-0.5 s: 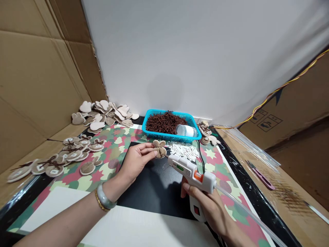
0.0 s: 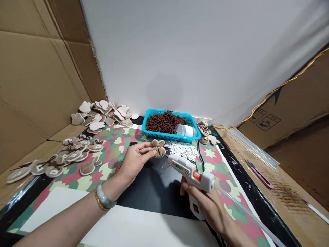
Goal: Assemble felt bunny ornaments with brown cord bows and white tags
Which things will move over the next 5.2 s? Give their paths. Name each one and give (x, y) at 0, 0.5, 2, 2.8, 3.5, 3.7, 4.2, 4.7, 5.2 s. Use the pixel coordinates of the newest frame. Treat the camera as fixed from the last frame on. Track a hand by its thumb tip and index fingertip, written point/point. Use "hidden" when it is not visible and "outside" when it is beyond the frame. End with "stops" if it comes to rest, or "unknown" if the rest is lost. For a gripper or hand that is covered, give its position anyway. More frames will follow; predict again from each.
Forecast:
white hot glue gun: (194, 177) (188, 186) (187, 190) stops
small white tag: hidden hidden hidden (173, 151) (169, 153) (169, 152) (169, 147) (168, 144) (203, 141)
right hand: (184, 182)/(184, 194) (181, 188)/(184, 194) (180, 151)/(179, 154) (174, 150)/(175, 152) (171, 152)/(172, 155) (177, 149)/(174, 153) (183, 156)/(173, 151) (182, 148)/(172, 149) (202, 145)/(203, 140)

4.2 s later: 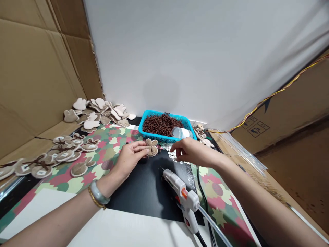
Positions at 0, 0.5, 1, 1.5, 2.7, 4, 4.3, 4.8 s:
beige felt bunny: (152, 148) (151, 147) (152, 147) (150, 147) (153, 147) (141, 140) stops
small white tag: (165, 150) (165, 146) (202, 146) hidden (155, 154) (144, 142) stops
left hand: (152, 148)/(151, 144) (151, 147)/(151, 143) (152, 148)/(151, 143) (150, 148)/(150, 143) (153, 150)/(153, 145) (146, 141)/(141, 134) stops
right hand: (179, 159)/(169, 153) (178, 151)/(168, 151) (201, 151)/(202, 146) (247, 134)/(247, 136) (158, 154)/(161, 153) (166, 150)/(161, 152) (160, 152)/(158, 152) (161, 149)/(160, 151)

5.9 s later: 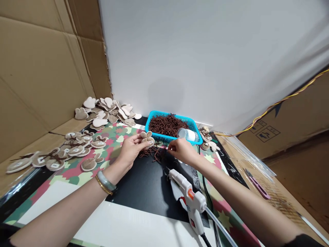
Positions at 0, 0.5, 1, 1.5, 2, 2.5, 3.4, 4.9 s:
brown cord bow: hidden hidden hidden hidden hidden hidden (159, 149) (154, 142)
right hand: (171, 151)/(169, 153) (164, 157)/(165, 156) (167, 151)/(165, 150) (163, 145)/(163, 145) (162, 147)/(163, 148) (165, 154)/(163, 155) (164, 152)/(162, 153) (160, 143)/(158, 147)

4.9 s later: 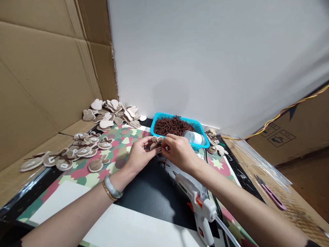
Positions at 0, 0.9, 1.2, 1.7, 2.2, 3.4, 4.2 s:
small white tag: hidden (162, 149) (162, 150) (162, 150) (158, 149) (154, 148) (156, 146)
brown cord bow: (160, 145) (162, 144) (162, 144) (161, 144) (160, 145) (152, 142) (155, 142)
left hand: (162, 149)/(161, 141) (163, 144)/(163, 140) (164, 144)/(164, 141) (163, 145)/(164, 140) (161, 143)/(161, 139) (159, 142)/(156, 137) (155, 142)/(156, 136)
right hand: (166, 146)/(164, 150) (166, 143)/(168, 146) (166, 142)/(167, 145) (164, 142)/(166, 144) (164, 143)/(165, 143) (208, 168)/(208, 171) (207, 171)/(206, 174)

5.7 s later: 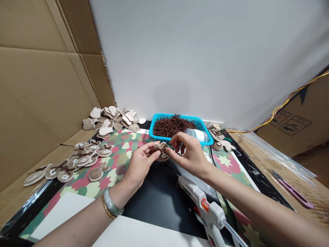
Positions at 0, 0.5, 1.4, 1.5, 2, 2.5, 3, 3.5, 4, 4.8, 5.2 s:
beige felt bunny: (161, 152) (160, 153) (136, 148) (136, 148) (142, 152) (177, 158) (172, 156) stops
small white tag: (164, 156) (163, 156) (138, 152) (137, 152) (143, 156) hidden hidden hidden hidden hidden hidden
brown cord bow: (162, 150) (161, 150) (137, 146) (137, 146) (143, 150) (179, 158) (174, 156) (173, 157) stops
left hand: (163, 151)/(160, 142) (158, 149)/(160, 143) (142, 151)/(137, 142) (141, 152)/(136, 142) (147, 154)/(140, 141) (178, 160)/(172, 142) (173, 158)/(167, 144) (172, 157)/(167, 145) (172, 159)/(168, 146) (172, 158)/(167, 147) (171, 158)/(165, 145)
right hand: (168, 149)/(171, 150) (171, 146)/(174, 150) (224, 172)/(224, 175) (224, 174)/(225, 177) (222, 172)/(218, 172) (187, 155)/(188, 157) (181, 160)/(179, 163) (180, 162)/(180, 166) (179, 161)/(181, 161) (180, 164)/(175, 165) (174, 157)/(179, 160)

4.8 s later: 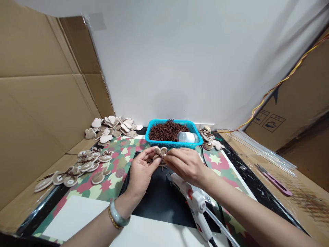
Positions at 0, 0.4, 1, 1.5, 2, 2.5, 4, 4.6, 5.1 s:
beige felt bunny: (161, 156) (160, 155) (160, 156) (160, 155) (161, 156) (162, 157) (160, 159) (159, 159) (152, 154)
small white tag: hidden hidden hidden hidden (164, 161) (164, 161) (161, 163) (160, 163) (153, 156)
brown cord bow: (161, 156) (161, 156) (161, 156) (161, 156) (162, 155) (163, 156) (161, 157) (161, 158) (153, 151)
left hand: (162, 157)/(158, 148) (161, 157)/(156, 147) (161, 157)/(157, 147) (161, 157)/(157, 147) (161, 158)/(158, 147) (162, 159)/(159, 147) (158, 154)/(158, 148) (160, 155)/(157, 148) (149, 147)/(150, 144)
right hand: (167, 161)/(164, 163) (163, 155)/(167, 158) (162, 155)/(166, 159) (163, 160)/(168, 162) (163, 156)/(167, 159) (165, 156)/(168, 159) (163, 157)/(168, 161) (162, 160)/(166, 163) (183, 161)/(185, 164)

